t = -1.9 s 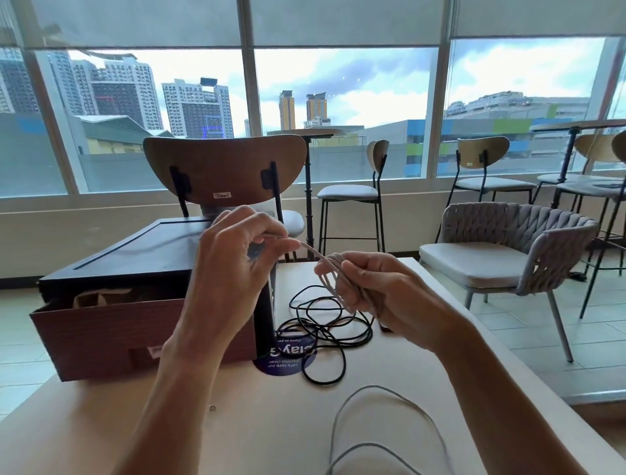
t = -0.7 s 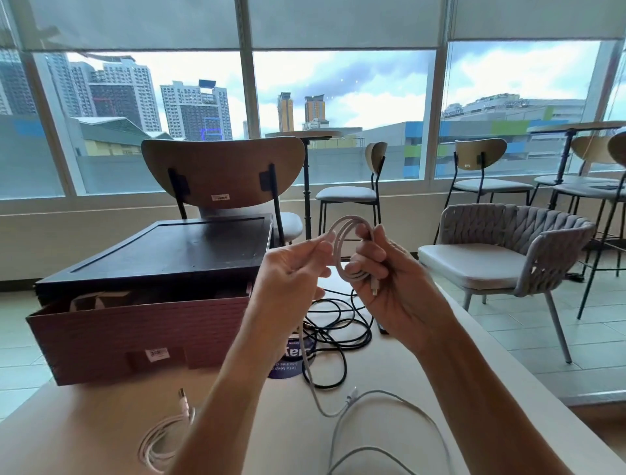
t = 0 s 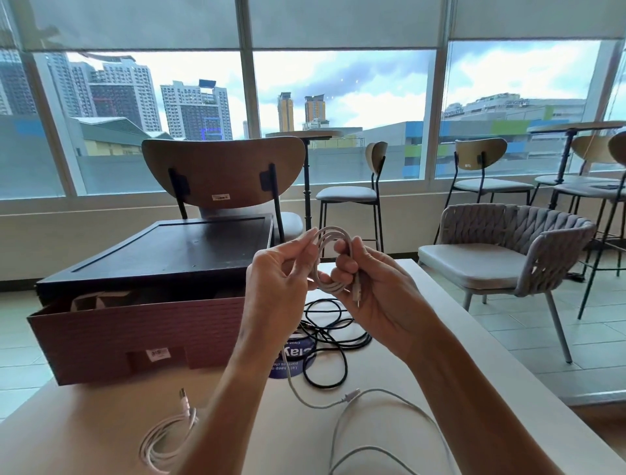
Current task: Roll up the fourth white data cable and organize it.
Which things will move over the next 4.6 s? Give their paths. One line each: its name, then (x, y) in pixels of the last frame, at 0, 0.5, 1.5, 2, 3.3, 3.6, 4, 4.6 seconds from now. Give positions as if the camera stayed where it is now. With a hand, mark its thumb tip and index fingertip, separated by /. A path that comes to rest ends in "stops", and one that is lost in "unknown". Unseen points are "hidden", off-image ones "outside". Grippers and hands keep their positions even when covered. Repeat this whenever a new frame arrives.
white data cable: (333, 260) (330, 265) (328, 267) (347, 261) (330, 278) (324, 286) (320, 292) (319, 289)
left hand: (317, 244)/(318, 227) (318, 247)/(324, 243) (314, 239)/(316, 240) (318, 264)/(328, 252) (309, 249)/(318, 244) (316, 264)/(324, 246) (314, 270)/(319, 262) (310, 263)/(304, 268)
right hand: (350, 240)/(330, 248) (346, 239)/(320, 258) (342, 247)/(318, 254) (369, 236)/(354, 242) (343, 260)/(314, 266) (335, 263)/(312, 272) (334, 261)/(320, 275) (334, 269)/(333, 262)

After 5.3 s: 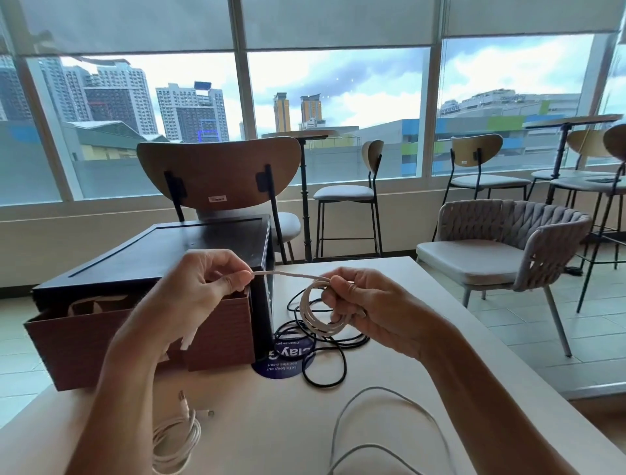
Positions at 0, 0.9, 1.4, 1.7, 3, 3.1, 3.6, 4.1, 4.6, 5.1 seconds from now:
white data cable: (324, 307) (328, 284) (330, 276) (318, 285) (345, 278) (366, 267) (357, 278) (323, 291) (320, 300) (321, 302)
left hand: (251, 276)/(256, 283) (293, 265)/(302, 268) (327, 251)/(335, 260) (325, 291)/(315, 261) (324, 306)/(321, 304) (313, 306)/(312, 312) (312, 302)/(315, 300) (308, 274)/(319, 262) (312, 285)/(315, 274) (321, 283)/(321, 268)
right hand: (330, 281)/(311, 286) (336, 263)/(317, 269) (346, 256)/(327, 260) (336, 263)/(323, 269) (361, 268)/(355, 276) (382, 261)/(375, 265) (374, 267)/(358, 268) (336, 281)/(330, 281) (335, 285)/(321, 301) (327, 288)/(320, 297)

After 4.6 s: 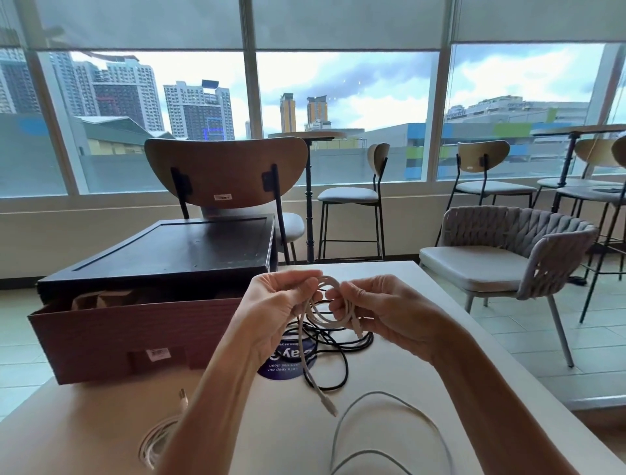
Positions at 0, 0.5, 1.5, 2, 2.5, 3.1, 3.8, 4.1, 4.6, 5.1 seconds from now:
white data cable: (326, 302) (326, 304) (343, 277) (333, 275) (318, 286) (335, 272) (337, 270) (346, 256) (327, 263) (323, 287)
left hand: (318, 286)/(321, 276) (327, 285)/(328, 270) (299, 288)/(303, 297) (316, 271)/(335, 282) (322, 301)/(320, 295) (321, 277)/(314, 269) (313, 268)/(312, 264) (292, 260)/(292, 254) (301, 264)/(306, 260) (316, 278)/(307, 263)
right hand: (341, 288)/(326, 303) (334, 290)/(326, 299) (358, 268)/(342, 272) (349, 271)/(337, 272) (334, 276)/(325, 273) (341, 281)/(341, 258) (352, 268)/(338, 271) (365, 257)/(352, 258) (343, 274)/(333, 261) (343, 272)/(331, 270)

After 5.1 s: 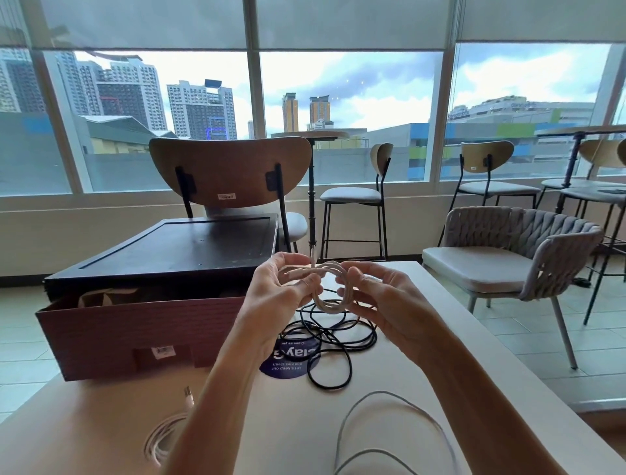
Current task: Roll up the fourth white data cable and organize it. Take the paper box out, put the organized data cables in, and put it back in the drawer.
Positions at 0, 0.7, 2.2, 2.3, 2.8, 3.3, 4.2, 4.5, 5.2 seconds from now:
white data cable: (330, 286) (318, 301) (162, 463) stops
reddish-brown drawer: (151, 338) (151, 338) (151, 338) (151, 338) (144, 346) (111, 394) (103, 400) stops
white paper box: hidden hidden (21, 331) (21, 331) (21, 331) (21, 331) (88, 325) (93, 320) (126, 319)
left hand: (321, 278)/(312, 263) (301, 282)/(303, 275) (183, 328)/(186, 307) (189, 313)/(192, 294) (183, 307)/(191, 301) (152, 344)/(165, 340) (97, 322)/(96, 311) (76, 332)/(82, 311) (103, 267)/(92, 278)
right hand: (348, 272)/(336, 270) (332, 286)/(335, 286) (248, 286)/(247, 273) (252, 270)/(253, 254) (256, 269)/(256, 257) (256, 269)/(256, 257) (243, 275)/(258, 258) (237, 280)/(251, 264) (159, 332)/(184, 283)

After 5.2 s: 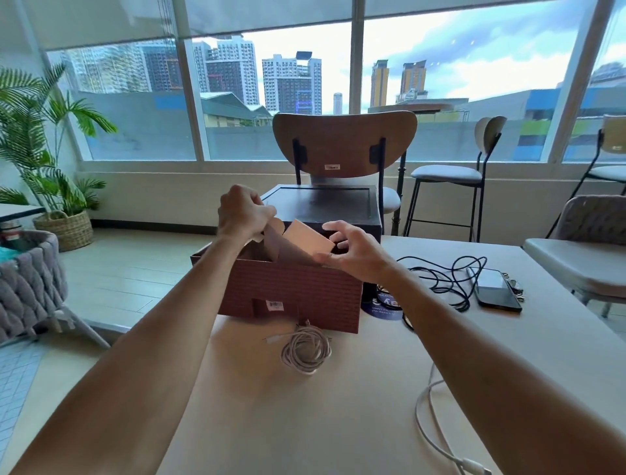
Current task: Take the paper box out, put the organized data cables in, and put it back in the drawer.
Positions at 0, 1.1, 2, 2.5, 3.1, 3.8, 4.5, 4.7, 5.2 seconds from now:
white data cable: (308, 349) (308, 349) (318, 347) (339, 294) (439, 314) hidden hidden hidden hidden
white paper box: (293, 244) (365, 305) (419, 353) (428, 358) (435, 357) (434, 355) (426, 357) (427, 361) (428, 362)
left hand: (270, 210)/(264, 216) (308, 233)/(311, 240) (317, 366)/(323, 349) (333, 291)/(343, 281) (423, 310)/(427, 298) (436, 327)/(439, 333) (326, 323)/(325, 324) (309, 357)/(309, 352) (301, 338)/(302, 343)
right hand: (309, 259)/(319, 229) (398, 272)/(399, 243) (444, 302)/(438, 284) (508, 298)/(449, 288) (503, 292)/(447, 289) (504, 292)/(448, 289) (456, 309)/(445, 296) (463, 308)/(445, 295) (484, 300)/(448, 293)

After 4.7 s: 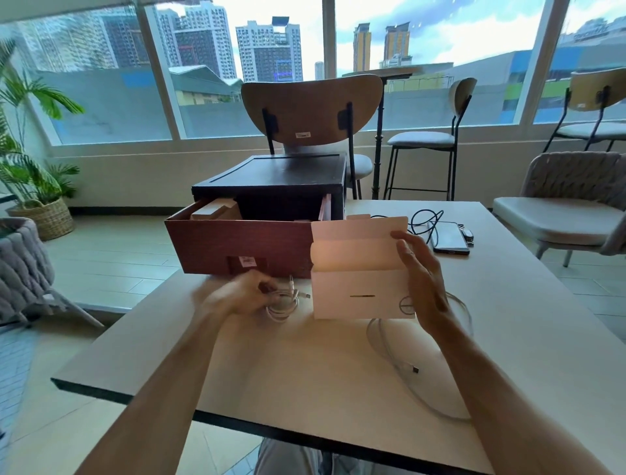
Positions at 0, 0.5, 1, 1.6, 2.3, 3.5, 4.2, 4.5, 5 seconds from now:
white data cable: (282, 305) (282, 299) (310, 225) hidden hidden hidden hidden hidden hidden
white paper box: (362, 281) (362, 281) (361, 280) (360, 281) (361, 282) (358, 282) (363, 260) (369, 243) (364, 190)
left hand: (279, 301)/(280, 298) (271, 285)/(271, 289) (300, 215)/(293, 213) (336, 264)/(341, 262) (330, 284)/(312, 261) (324, 279)/(312, 249) (324, 230)/(323, 217) (315, 215)/(327, 201) (334, 182)/(321, 169)
right hand: (401, 244)/(390, 236) (418, 235)/(391, 233) (419, 235)/(392, 233) (417, 234)/(392, 233) (402, 257)/(400, 238) (415, 250)/(403, 263) (428, 225)/(395, 228) (410, 222)/(405, 211) (385, 185)/(398, 160)

